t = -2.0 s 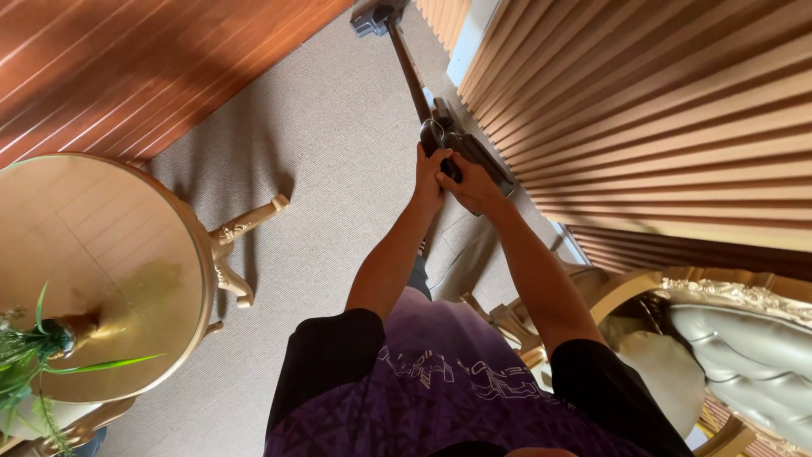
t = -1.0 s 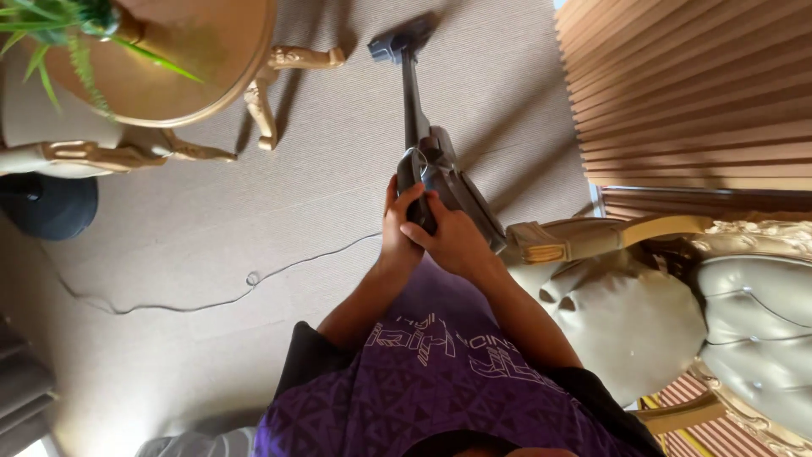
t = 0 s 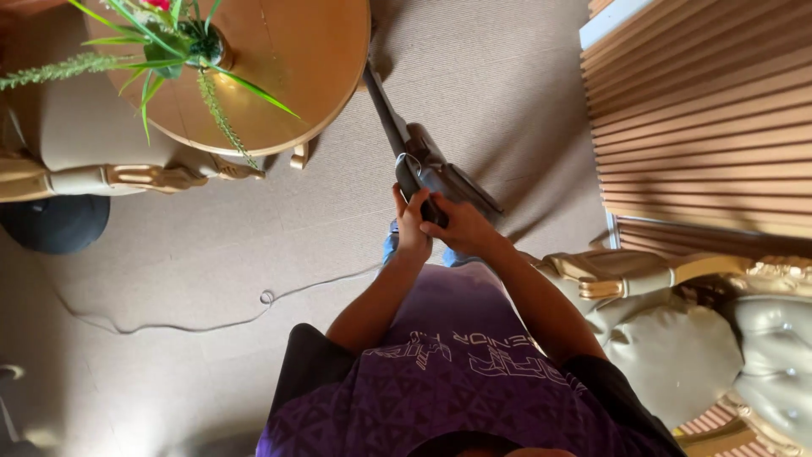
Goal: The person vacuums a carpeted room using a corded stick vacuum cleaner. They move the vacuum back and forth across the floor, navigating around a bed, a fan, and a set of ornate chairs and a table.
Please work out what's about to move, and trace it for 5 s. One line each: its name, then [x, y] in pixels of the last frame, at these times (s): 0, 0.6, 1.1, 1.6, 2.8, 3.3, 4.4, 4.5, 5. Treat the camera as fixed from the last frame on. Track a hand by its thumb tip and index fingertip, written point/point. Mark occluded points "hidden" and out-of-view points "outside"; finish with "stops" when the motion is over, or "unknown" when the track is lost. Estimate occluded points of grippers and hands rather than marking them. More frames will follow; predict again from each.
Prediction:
black and grey corded stick vacuum cleaner: [419, 155] [449, 135] [504, 219] [507, 389] [446, 424] [368, 441] outside outside [384, 450]
left hand: [423, 195]/[414, 181] [451, 161]/[446, 150] [510, 238]/[481, 221] [531, 417]/[512, 395] [456, 431]/[447, 417] [387, 445]/[382, 425] outside outside [392, 430]/[392, 419]
right hand: [417, 230]/[426, 207] [452, 187]/[458, 168] [492, 277]/[504, 256] [516, 454]/[517, 413] outside/[480, 442] outside/[420, 453] outside outside [439, 392]/[408, 404]

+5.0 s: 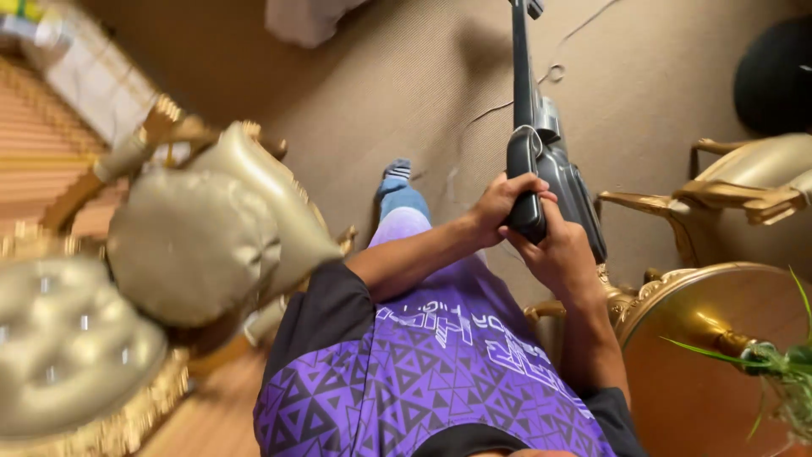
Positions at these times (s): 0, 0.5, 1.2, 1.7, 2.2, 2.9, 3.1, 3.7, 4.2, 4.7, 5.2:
black and grey corded stick vacuum cleaner: [539, 146] [382, 219] [287, 160] [249, 97] [222, 62] [159, 47] [153, 40] [179, 40] outside outside outside
left hand: [551, 185]/[546, 187] [406, 247]/[402, 239] [276, 187]/[291, 181] [255, 114]/[250, 118] [258, 72]/[244, 83] [170, 88]/[186, 85] [143, 85]/[161, 75] [183, 71]/[193, 74] outside outside outside
right hand: [503, 231]/[531, 205] [423, 301]/[418, 267] [306, 224]/[302, 184] [269, 162]/[257, 121] [244, 108]/[249, 73] [165, 117]/[154, 76] [162, 120]/[152, 75] [188, 111]/[180, 69] [168, 20]/outside outside outside

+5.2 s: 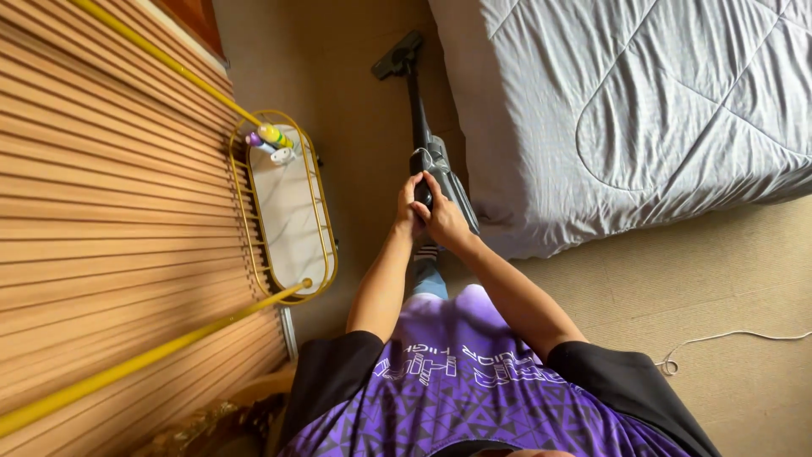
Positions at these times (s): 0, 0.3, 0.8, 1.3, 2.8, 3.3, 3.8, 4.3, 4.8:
black and grey corded stick vacuum cleaner: [430, 154] [432, 161] [486, 268] [461, 212] [462, 309] [412, 253] [356, 182] [366, 170] [379, 155]
left hand: [420, 172]/[426, 176] [428, 173]/[435, 179] [477, 274]/[480, 280] [447, 227]/[452, 232] [459, 328]/[463, 316] [406, 270]/[414, 271] [351, 191]/[362, 196] [368, 185]/[382, 188] [384, 168]/[393, 171]
right hand: [413, 205]/[424, 173] [412, 206]/[424, 176] [469, 317]/[484, 282] [443, 268]/[458, 233] [468, 385]/[460, 334] [412, 305]/[412, 272] [359, 222]/[363, 192] [365, 224]/[374, 188] [381, 201]/[388, 170]

